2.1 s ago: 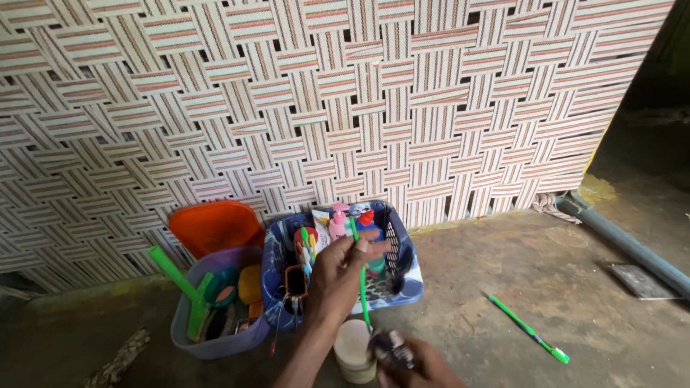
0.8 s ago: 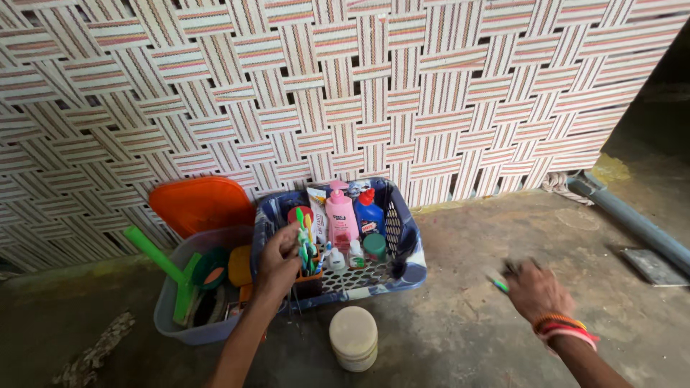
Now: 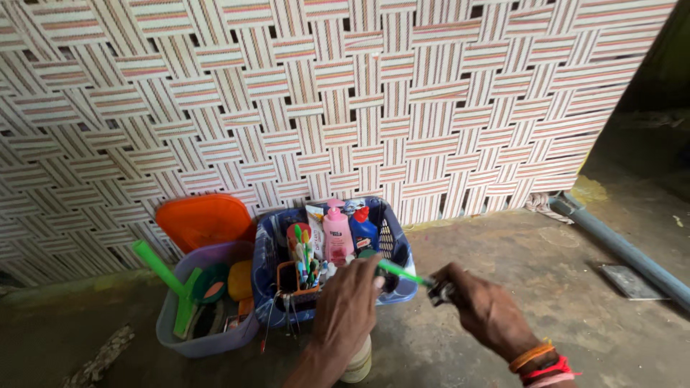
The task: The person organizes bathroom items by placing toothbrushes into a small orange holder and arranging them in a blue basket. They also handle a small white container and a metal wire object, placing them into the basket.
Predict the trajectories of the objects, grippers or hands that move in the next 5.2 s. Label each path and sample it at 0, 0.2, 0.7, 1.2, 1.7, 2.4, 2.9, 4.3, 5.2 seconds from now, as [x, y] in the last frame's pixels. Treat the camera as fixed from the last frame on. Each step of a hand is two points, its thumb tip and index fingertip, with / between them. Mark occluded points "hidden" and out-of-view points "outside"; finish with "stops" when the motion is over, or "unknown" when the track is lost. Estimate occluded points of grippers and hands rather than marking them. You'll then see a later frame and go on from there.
green and blue toothbrush: [408, 275] [396, 292] [421, 306] [449, 311] [378, 276] [305, 239] [296, 254] hidden hidden
white plastic jar: [358, 364] [358, 364] [358, 364] [358, 364] [358, 364] [358, 364] [358, 364] [376, 332] [366, 347]
small dark patterned rag: [440, 291] [434, 293] [450, 287] [457, 287] [398, 303] [393, 321] [388, 323] [416, 322] [430, 293]
left hand: [383, 280]/[378, 254] [366, 286]/[362, 284] [387, 333]/[388, 341] [412, 348]/[417, 376] [387, 289]/[380, 273] [306, 229]/[305, 220] [298, 262]/[294, 253] [394, 339]/[344, 296] [429, 361]/[358, 271]
right hand: [451, 291]/[442, 279] [447, 296]/[437, 279] [445, 269]/[432, 281] [480, 254]/[447, 267] [406, 290]/[391, 321] [389, 310]/[389, 333] [381, 331]/[385, 313] [418, 316]/[391, 314] [436, 301]/[407, 283]

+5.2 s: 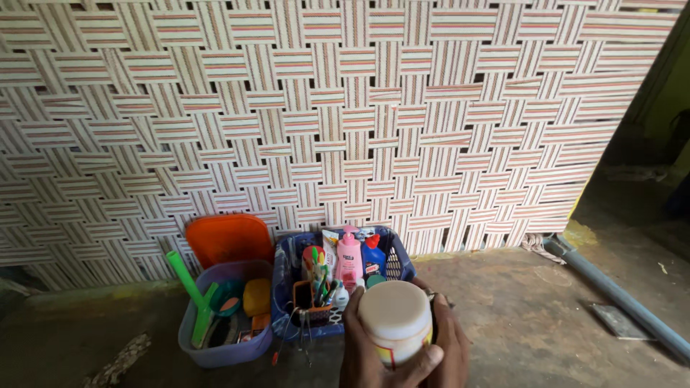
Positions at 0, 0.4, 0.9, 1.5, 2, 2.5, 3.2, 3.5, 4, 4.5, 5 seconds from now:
white plastic jar: [396, 322] [391, 353] [383, 309] [377, 261] [355, 280] [351, 283] stops
small dark patterned rag: [438, 299] [385, 271] [406, 279] [395, 253] [373, 265] [366, 274] [383, 287] [396, 304] stops
left hand: [439, 343]/[383, 274] [405, 356]/[359, 280] [402, 344]/[357, 267] [384, 282]/[358, 247] [361, 311]/[341, 282] [360, 323]/[341, 301] [358, 306]/[351, 298] [355, 326]/[348, 308] [343, 320]/[347, 321] stops
right hand: [444, 304]/[419, 291] [381, 285]/[369, 277] [416, 264]/[398, 262] [367, 269]/[390, 245] [344, 278]/[371, 263] [340, 290]/[368, 267] [371, 285]/[381, 282] [377, 319]/[373, 299] [382, 318]/[379, 318] stops

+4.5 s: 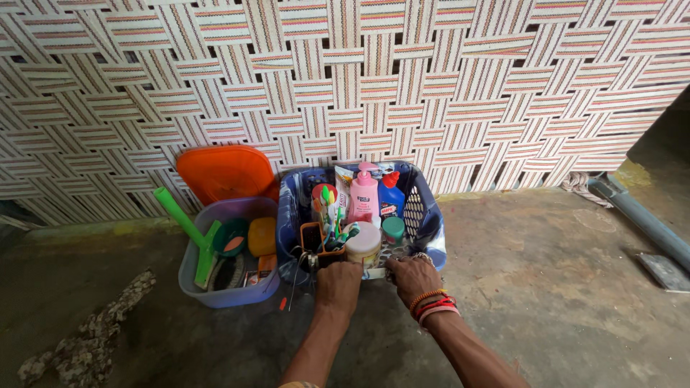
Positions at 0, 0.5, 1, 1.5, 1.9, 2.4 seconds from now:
small dark patterned rag: [416, 261] [416, 261] [392, 262] [425, 240] [401, 268] [385, 268]
left hand: [348, 277]/[353, 278] [346, 276]/[351, 276] [347, 274]/[351, 273] [346, 274]/[350, 277] [347, 270]/[350, 272] [354, 283]/[365, 261]
right hand: [398, 275]/[391, 270] [397, 275]/[391, 270] [367, 285]/[378, 256] [427, 243]/[435, 248] [412, 282]/[392, 263] [383, 285]/[378, 272]

